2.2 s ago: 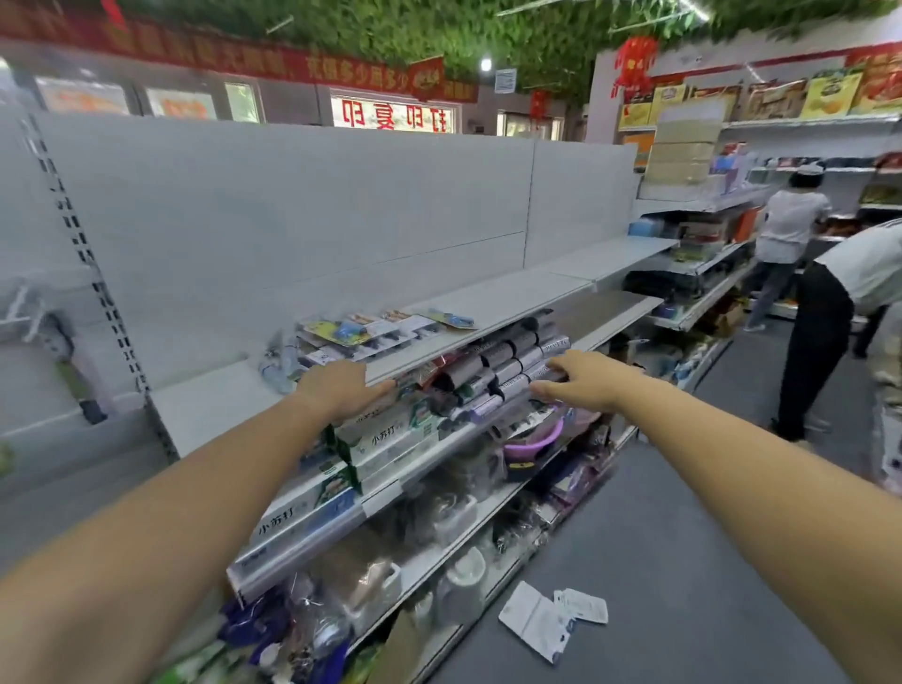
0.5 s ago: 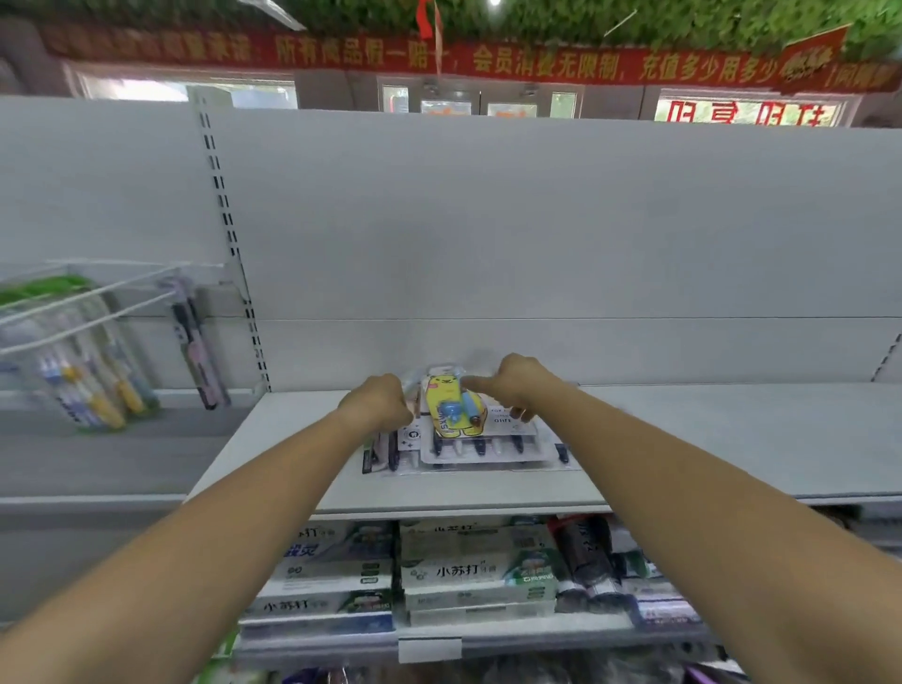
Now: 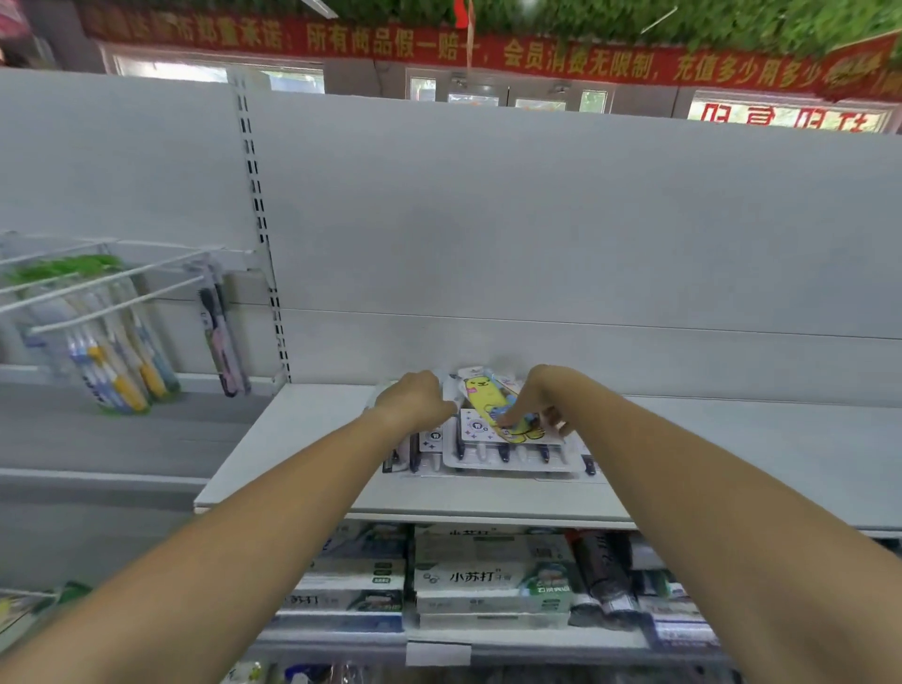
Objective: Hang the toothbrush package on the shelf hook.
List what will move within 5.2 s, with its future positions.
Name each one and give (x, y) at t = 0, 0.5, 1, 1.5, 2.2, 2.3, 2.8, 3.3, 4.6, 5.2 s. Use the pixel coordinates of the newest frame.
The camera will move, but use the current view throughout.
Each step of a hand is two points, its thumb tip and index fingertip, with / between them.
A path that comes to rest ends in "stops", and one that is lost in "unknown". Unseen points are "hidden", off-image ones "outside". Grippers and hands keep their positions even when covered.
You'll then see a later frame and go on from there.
yellow bear children's toothbrush pack: (496, 403) (570, 387) (623, 376) (611, 362) outside outside outside outside outside outside
white six-piece toothbrush pack: (505, 437) (512, 425) (514, 414) (452, 415) outside outside outside outside outside outside
left hand: (448, 401)/(435, 410) (506, 424)/(460, 401) (499, 416)/(443, 381) (414, 440)/(394, 392) outside outside unknown
right hand: (496, 421)/(533, 409) (580, 403)/(591, 402) (628, 401)/(635, 397) (638, 402)/(633, 378) outside outside outside outside outside outside

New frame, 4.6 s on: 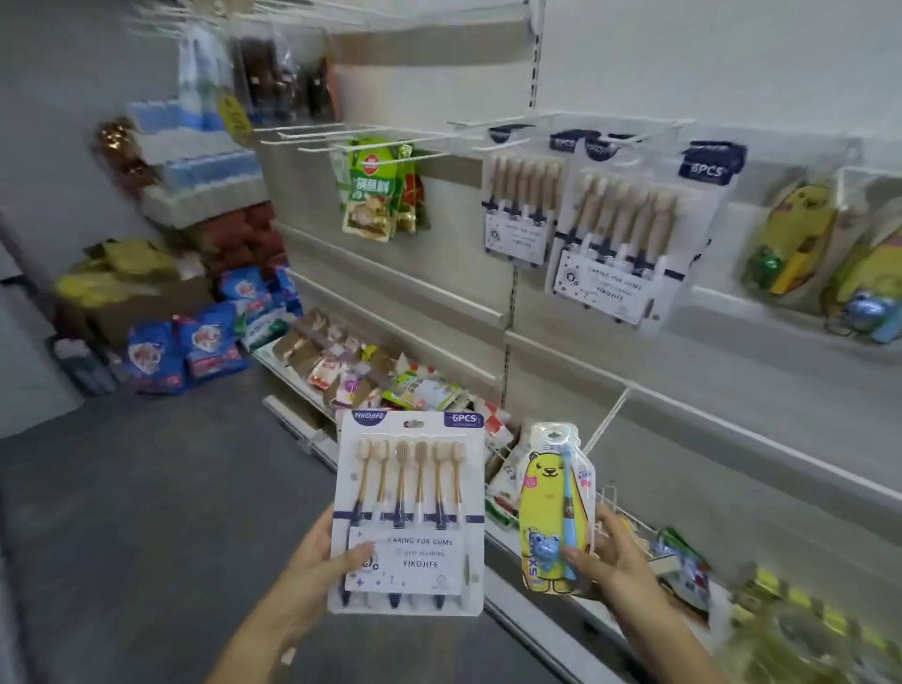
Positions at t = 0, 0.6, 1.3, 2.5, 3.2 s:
yellow bear children's toothbrush pack: (555, 509) (723, 440) outside outside outside
white six-piece toothbrush pack: (409, 511) (530, 359) (598, 329) (573, 293) (580, 296)
left hand: (377, 557)/(374, 505) (479, 370)/(498, 344) (553, 343)/(553, 306) (527, 303)/(536, 270) (535, 295)/(533, 278)
right hand: (555, 552)/(569, 510) (688, 480)/(737, 460) outside outside outside

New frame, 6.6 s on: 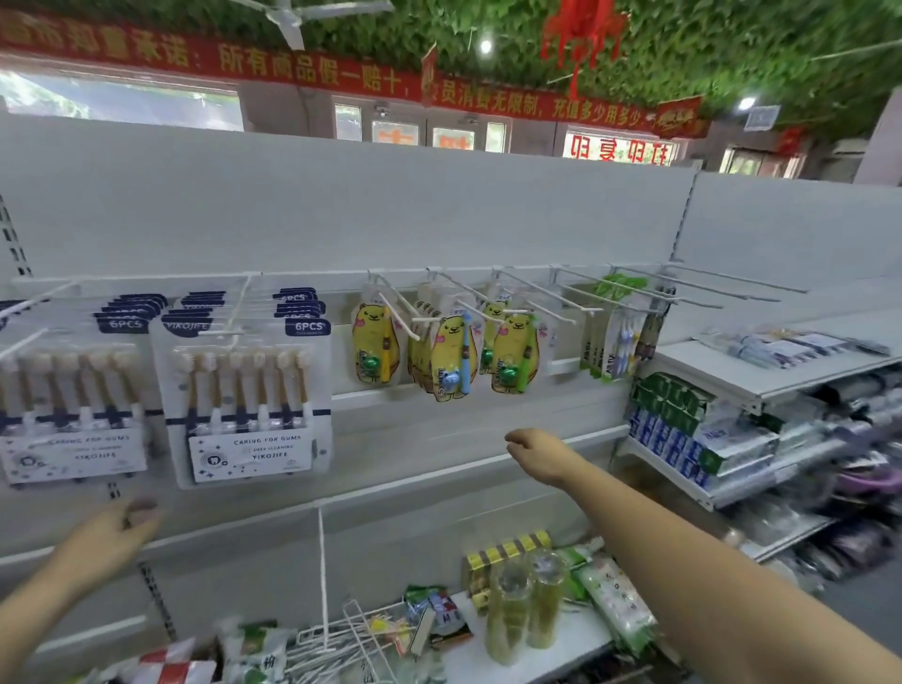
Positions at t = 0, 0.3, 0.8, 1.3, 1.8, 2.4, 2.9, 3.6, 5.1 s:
white six-piece toothbrush pack: (772, 348) (772, 348) (772, 348) (772, 348) (772, 348) (772, 348) (773, 347) (764, 348) (834, 386)
white six-piece toothbrush pack: (817, 341) (817, 341) (817, 341) (817, 341) (817, 341) (817, 341) (807, 340) stops
left hand: (181, 521)/(152, 525) (437, 499)/(417, 513) outside/(816, 455) outside/(863, 402) (892, 358)/(839, 354) (821, 342)/(798, 352) (792, 345)/(748, 339) (798, 343)/(730, 342) (869, 409)/(827, 399)
right hand: (509, 442)/(508, 437) (670, 479)/(677, 458) outside outside outside (877, 345)/(860, 336) (825, 336)/(841, 343) (820, 338)/(813, 324) (880, 347)/(817, 338)

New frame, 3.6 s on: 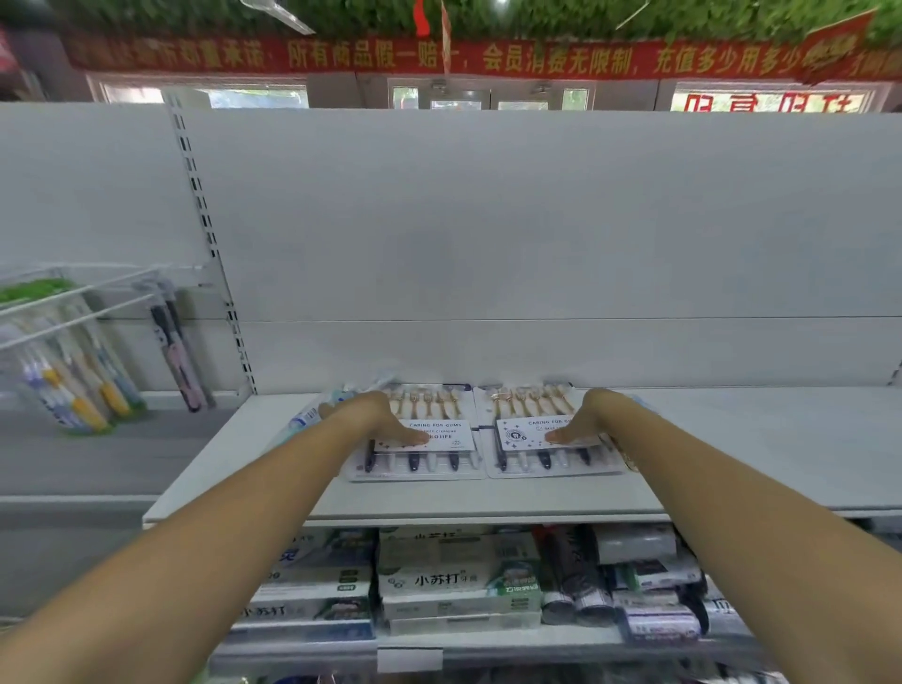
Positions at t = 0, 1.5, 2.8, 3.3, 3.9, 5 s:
white six-piece toothbrush pack: (417, 432) outside hidden hidden outside outside
white six-piece toothbrush pack: (547, 430) (294, 448) outside outside outside outside
left hand: (439, 437)/(379, 408) outside unknown
right hand: (544, 432)/(591, 402) (326, 500)/(339, 440) outside outside outside outside

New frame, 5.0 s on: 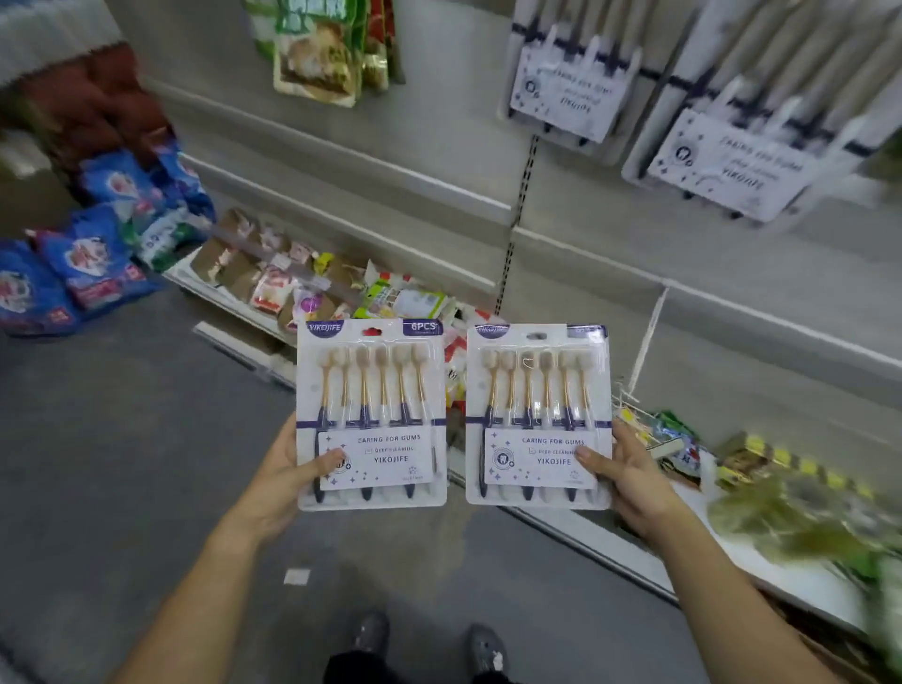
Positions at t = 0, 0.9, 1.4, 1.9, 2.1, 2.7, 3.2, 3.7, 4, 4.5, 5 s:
white six-piece toothbrush pack: (372, 413) (495, 150) (526, 108) (522, 54) (524, 60) (546, 46) (563, 36) (562, 38) (568, 28) (568, 28) hidden
white six-piece toothbrush pack: (538, 416) (851, 237) (833, 142) (808, 110) (804, 117) (798, 67) (790, 86) (787, 93) (773, 98) stops
left hand: (343, 464)/(335, 412) (441, 204)/(439, 157) (461, 162)/(473, 114) (471, 95)/(475, 74) (472, 90)/(480, 75) (504, 90)/(502, 74) (520, 78)/(508, 80) (512, 87)/(489, 68) (491, 71)/(486, 88) (607, 241)/(569, 212) outside/(887, 412)
right hand: (575, 457)/(577, 422) (867, 346)/(888, 288) (863, 247)/(900, 179) (834, 196)/(879, 150) (838, 211)/(879, 152) (812, 145)/(853, 132) (783, 182)/(807, 165) (785, 181)/(829, 178) (788, 209)/(853, 207) (882, 382)/outside outside

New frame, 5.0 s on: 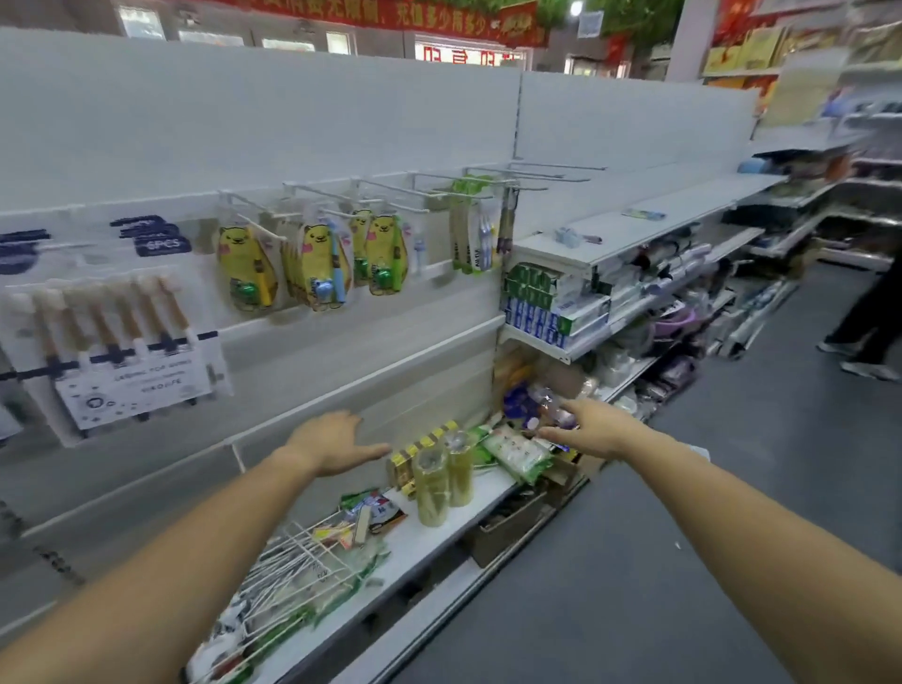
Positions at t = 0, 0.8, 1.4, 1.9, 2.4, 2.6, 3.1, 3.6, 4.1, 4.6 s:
blue toothbrush in clear case: (564, 237) (564, 237) (564, 237) (564, 237) (564, 237) (564, 237) (564, 237) (558, 229) (563, 214) (605, 218)
blue toothbrush in clear case: (572, 236) (572, 236) (572, 236) (572, 236) (572, 236) (572, 236) (572, 236) (568, 236) (587, 209) (628, 209)
left hand: (399, 444)/(359, 417) (668, 290)/(625, 283) (651, 233)/(621, 229) (616, 222)/(600, 234) (563, 219)/(555, 222) (554, 218)/(544, 219) (558, 225)/(542, 226) (556, 238)/(559, 237) (572, 220)/(557, 218) (608, 217)/(593, 218)
right hand: (535, 431)/(560, 415) (749, 302)/(769, 289) (729, 239)/(736, 228) (707, 206)/(700, 202) (638, 199)/(634, 193) (617, 203)/(609, 197) (589, 203)/(595, 211) (561, 229)/(564, 227) (584, 210)/(579, 214) (628, 213)/(614, 208)

